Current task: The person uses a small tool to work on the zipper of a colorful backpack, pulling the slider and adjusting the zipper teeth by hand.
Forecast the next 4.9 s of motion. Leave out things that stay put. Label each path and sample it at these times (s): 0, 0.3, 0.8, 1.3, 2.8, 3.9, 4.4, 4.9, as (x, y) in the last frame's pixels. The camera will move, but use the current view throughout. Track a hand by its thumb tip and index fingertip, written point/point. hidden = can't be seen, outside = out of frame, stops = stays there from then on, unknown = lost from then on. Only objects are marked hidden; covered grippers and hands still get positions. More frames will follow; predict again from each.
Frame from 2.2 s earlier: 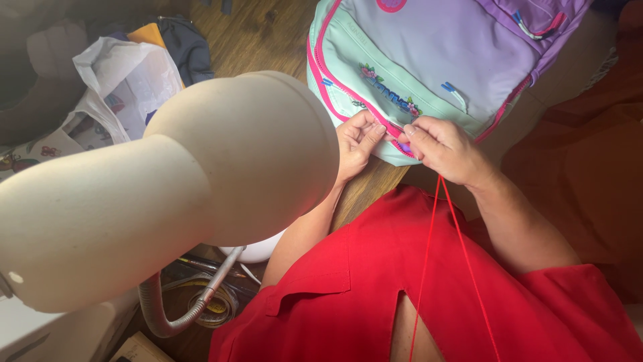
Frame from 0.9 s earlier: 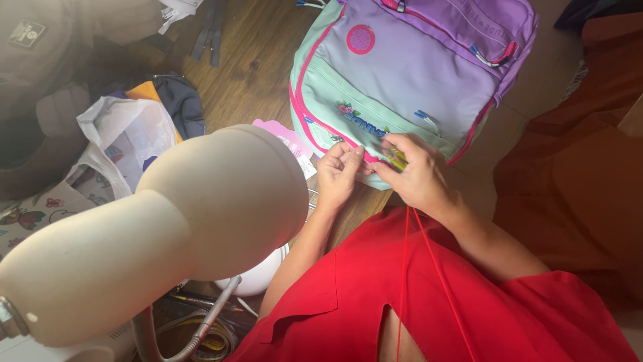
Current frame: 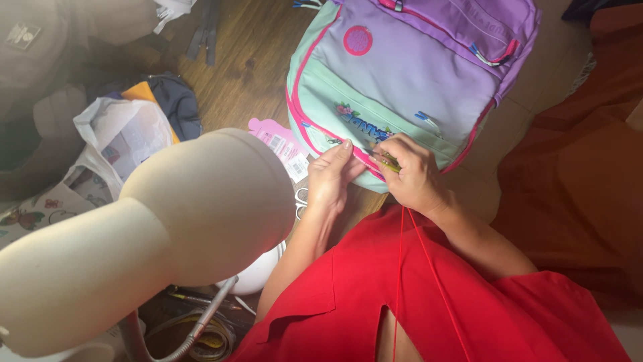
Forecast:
yellow thread snips on red cord: (385, 161) (397, 144) hidden hidden hidden hidden (404, 133) (398, 133)
left hand: (350, 142)/(355, 146) (360, 148)/(359, 149) (363, 149)/(362, 150) (375, 154)/(375, 155) (340, 180)/(336, 170) (327, 188)/(318, 169) (360, 158)/(347, 129) (363, 161)/(347, 126)
right hand: (376, 157)/(376, 153) (385, 145)/(391, 141) (383, 152)/(382, 166) (390, 151)/(397, 168) (386, 143)/(395, 156) (385, 154)/(397, 149) (383, 128)/(388, 126) (376, 139)/(389, 111)

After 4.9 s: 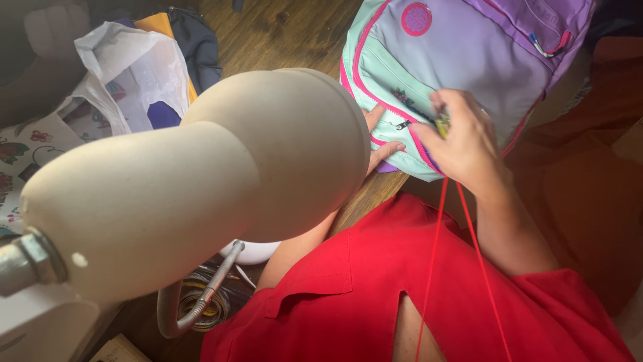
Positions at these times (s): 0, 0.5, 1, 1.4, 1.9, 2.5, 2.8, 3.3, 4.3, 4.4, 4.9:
purple and mint backpack: (462, 68) (466, 76) (465, 84) (463, 89) (457, 94) stops
yellow thread snips on red cord: (442, 121) (449, 110) (420, 132) (430, 159) (432, 156) (453, 139) (437, 209) (416, 150) (409, 151) (408, 152) (455, 186)
left hand: (394, 145)/(383, 106) (409, 155)/(383, 106) (409, 158)/(389, 146) (408, 162)/(393, 156) (395, 150)/(384, 153) (402, 144)/(387, 149) (400, 141)/(381, 146) (394, 142)/(383, 151) (388, 143)/(381, 156) (387, 143)/(380, 156) (381, 147)/(377, 151)
right hand: (417, 123)/(436, 95) (426, 109)/(426, 103) (403, 131)/(402, 123) (418, 148)/(419, 149) (418, 136)/(424, 141) (433, 131)/(438, 132) (442, 177)/(408, 190) (422, 152)/(412, 161) (405, 155)/(408, 152) (403, 157)/(409, 153) (429, 176)/(442, 153)

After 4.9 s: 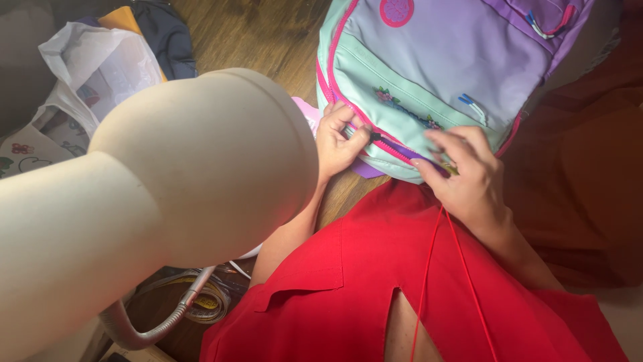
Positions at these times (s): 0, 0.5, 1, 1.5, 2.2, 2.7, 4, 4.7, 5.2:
yellow thread snips on red cord: (445, 166) (428, 173) (418, 183) (408, 189) (405, 192) (421, 149) (441, 138) (443, 150) (441, 138)
left hand: (367, 128)/(363, 133) (371, 128)/(369, 125) (361, 125)/(360, 100) (355, 128)/(358, 106) (356, 127)/(359, 103) (373, 128)/(374, 108) (387, 143)/(375, 101) (376, 126)/(374, 111) (362, 116)/(365, 123)
right hand: (417, 157)/(430, 132) (410, 163)/(416, 139) (408, 186)/(403, 144) (392, 195)/(402, 136) (394, 201)/(398, 138) (409, 147)/(413, 140) (422, 139)/(421, 143) (424, 147)/(423, 143) (420, 139)/(424, 148)

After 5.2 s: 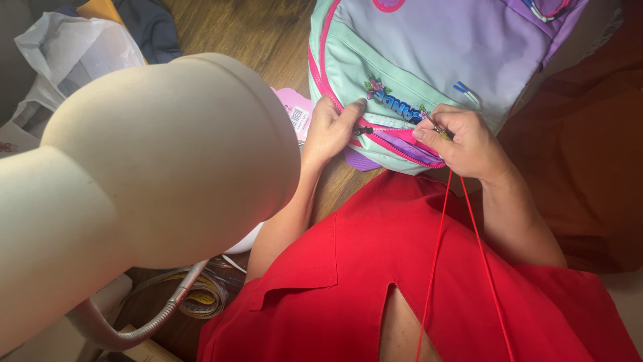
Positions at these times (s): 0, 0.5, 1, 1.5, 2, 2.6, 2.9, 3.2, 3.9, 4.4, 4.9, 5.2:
yellow thread snips on red cord: (439, 129) (447, 123) (451, 127) (417, 140) (441, 116) (428, 135) (425, 133) (420, 131) (427, 148) (406, 172) (414, 132) (421, 162)
left hand: (358, 107)/(361, 114) (358, 98)/(356, 107) (354, 116)/(350, 118) (365, 142)/(355, 121) (375, 131)/(372, 124) (376, 126)/(374, 126) (372, 132)/(367, 130) (377, 138)/(368, 134) (373, 119)/(363, 121) (368, 115)/(351, 115) (375, 109)/(368, 113) (378, 135)/(360, 131)
right hand: (418, 130)/(422, 139) (422, 122)/(432, 137) (430, 123)/(435, 143) (397, 135)/(404, 142) (416, 121)/(414, 125) (403, 134)/(402, 133) (405, 133)/(401, 137) (402, 131)/(404, 148) (401, 138)/(409, 154) (391, 165)/(379, 150) (415, 129)/(402, 150) (410, 130)/(389, 139)

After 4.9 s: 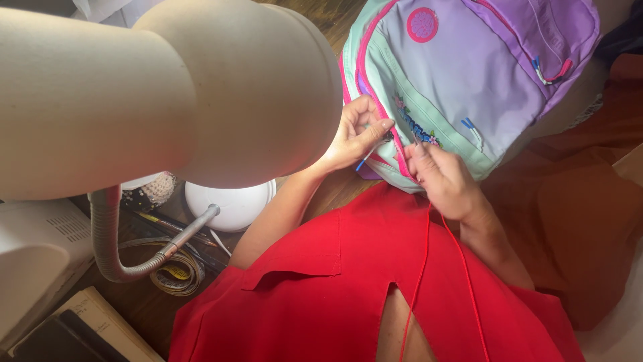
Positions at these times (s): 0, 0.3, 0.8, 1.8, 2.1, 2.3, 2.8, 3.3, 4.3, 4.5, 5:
purple and mint backpack: (465, 82) (463, 83) (460, 87) (452, 88) (454, 87) (455, 90) (455, 90) (454, 90) stops
yellow thread snips on red cord: (422, 150) (422, 179) (408, 166) (410, 165) (411, 166) (415, 165) (416, 174) (413, 154) (404, 146) (402, 147) hidden
left hand: (391, 120)/(384, 123) (387, 146)/(371, 139) (384, 151)/(377, 139) (377, 132)/(364, 145) (380, 134)/(371, 140) (394, 153)/(386, 139) (389, 142)/(383, 142) (393, 141)/(391, 148) (386, 123)/(369, 160) (384, 133)/(371, 163) (386, 138)/(378, 162)
right hand: (423, 147)/(407, 164) (419, 147)/(397, 152) (405, 150)/(391, 166) (403, 144)/(393, 159) (403, 143)/(396, 161) (407, 140)/(406, 166) (404, 175)/(399, 163) (411, 148)/(394, 176) (412, 138)/(408, 169) (408, 139)/(406, 165) (404, 138)/(409, 165)

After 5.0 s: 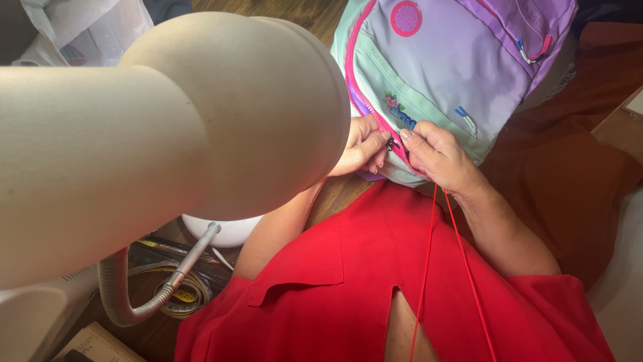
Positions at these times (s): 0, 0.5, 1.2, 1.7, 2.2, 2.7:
left hand: (388, 135)/(383, 159) (394, 147)/(378, 146) (396, 146)/(382, 148) (395, 140)/(381, 149) (404, 148)/(389, 157) (406, 148)/(390, 156)

